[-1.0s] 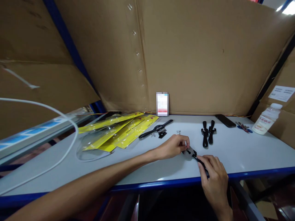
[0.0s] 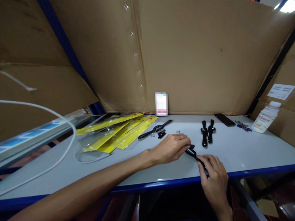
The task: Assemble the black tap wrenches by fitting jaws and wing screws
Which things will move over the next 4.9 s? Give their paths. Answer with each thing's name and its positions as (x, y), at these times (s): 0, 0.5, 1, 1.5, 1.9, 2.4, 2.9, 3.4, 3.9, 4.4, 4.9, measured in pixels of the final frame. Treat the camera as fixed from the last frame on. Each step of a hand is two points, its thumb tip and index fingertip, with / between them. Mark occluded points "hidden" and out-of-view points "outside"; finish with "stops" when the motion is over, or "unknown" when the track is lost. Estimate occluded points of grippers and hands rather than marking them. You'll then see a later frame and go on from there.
black jaw cap: (161, 134) (161, 134) (161, 134) (161, 134) (161, 134) (161, 134) (161, 134) (163, 137) (164, 138) (160, 140) (160, 141)
left hand: (190, 147)/(189, 148) (188, 157)/(185, 157) (185, 152)/(190, 155) (184, 152)/(188, 154) (177, 132)/(180, 133) (165, 119)/(170, 120) (162, 134)/(160, 133) (162, 136)/(165, 135) (163, 140)/(165, 136) (164, 140)/(164, 136) (162, 138)/(164, 138)
right hand: (201, 161)/(196, 157) (201, 162)/(196, 157) (201, 163)/(195, 156) (197, 168)/(189, 158) stops

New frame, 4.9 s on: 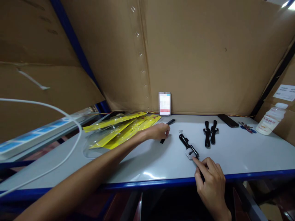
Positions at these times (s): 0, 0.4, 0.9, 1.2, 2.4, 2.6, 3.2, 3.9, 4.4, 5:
black jaw cap: (163, 140) (175, 142) (190, 151) stops
small silver wing screw: (181, 131) (181, 131) (181, 131) (181, 131) (181, 131) (181, 131) (181, 131) (181, 131) (179, 130) (190, 147)
left hand: (165, 138)/(167, 137) (176, 140)/(177, 139) (195, 145)/(190, 146) (193, 146)/(191, 147) (186, 150)/(193, 148) (190, 153)/(192, 149) (178, 126)/(179, 128) (179, 131)/(180, 131) (177, 128)/(178, 130) (187, 148)/(183, 153)

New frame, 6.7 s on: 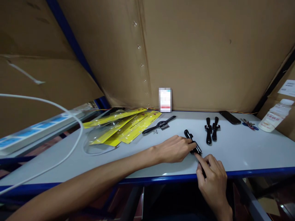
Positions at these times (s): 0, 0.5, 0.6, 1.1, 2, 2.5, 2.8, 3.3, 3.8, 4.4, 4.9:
left hand: (185, 149)/(189, 151) (190, 149)/(189, 153) (190, 149)/(189, 152) (192, 149)/(195, 152) (192, 147)/(192, 152) (192, 148)/(197, 149) (192, 148)/(194, 153) (188, 148)/(193, 152) (191, 146)/(193, 147) (187, 148)/(192, 152) (188, 151)/(196, 144)

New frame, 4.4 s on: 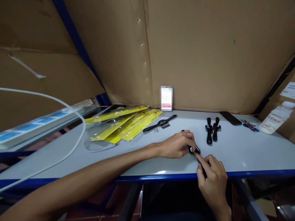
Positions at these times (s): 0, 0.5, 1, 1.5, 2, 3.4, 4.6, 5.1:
left hand: (188, 148)/(193, 152) (188, 151)/(196, 144) (193, 152)/(193, 142) (192, 156)/(197, 149) (192, 155)/(197, 147) (190, 154)/(198, 146) (193, 155)/(192, 147) (193, 154)/(193, 154)

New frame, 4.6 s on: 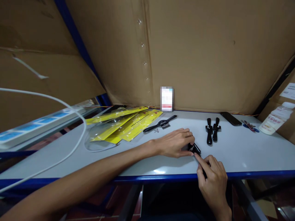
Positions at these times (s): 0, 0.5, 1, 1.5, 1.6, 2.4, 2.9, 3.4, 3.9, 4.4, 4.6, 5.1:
left hand: (194, 155)/(192, 147) (194, 155)/(193, 155) (193, 153)/(193, 148) (189, 148)/(193, 152) (188, 148)/(193, 154) (191, 149)/(196, 150) (190, 149)/(193, 151) (194, 154)/(193, 156) (189, 148)/(193, 153) (190, 148)/(193, 154) (193, 148)/(192, 147) (191, 149)/(191, 151)

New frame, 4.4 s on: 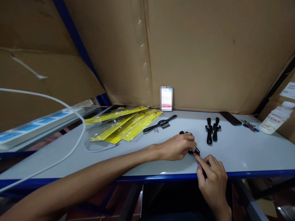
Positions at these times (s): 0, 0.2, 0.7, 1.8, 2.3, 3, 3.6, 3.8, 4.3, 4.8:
black tap wrench body: (197, 150) (196, 150) (196, 150) (196, 147) (203, 134) (192, 135) stops
black jaw cap: hidden hidden (194, 151) (194, 148) (201, 134) (191, 134) stops
small silver wing screw: hidden hidden hidden (193, 148) (191, 142) (189, 134) stops
black jaw cap: hidden hidden hidden (191, 135) (191, 135) (191, 135) (202, 132) (205, 140) (193, 157) (172, 152)
black tap wrench body: (161, 123) (161, 123) (161, 123) (161, 123) (161, 123) (161, 123) (161, 123) (161, 123) (161, 123) (173, 120)
left hand: (189, 148)/(193, 154) (193, 148)/(192, 147) (191, 149)/(191, 151) (175, 123)/(175, 121) (169, 125)/(166, 124) (172, 127)/(170, 125) (163, 116)/(172, 109) (165, 117)/(172, 110) (166, 118)/(173, 113) (175, 123)/(172, 118)
right hand: (202, 164)/(194, 153) (202, 164)/(194, 154) (202, 164)/(194, 154) (203, 162)/(197, 153) (203, 146)/(201, 140) (192, 150)/(190, 143) (204, 143)/(198, 135) (205, 154)/(200, 144) (190, 180)/(185, 164) (183, 157)/(182, 144)

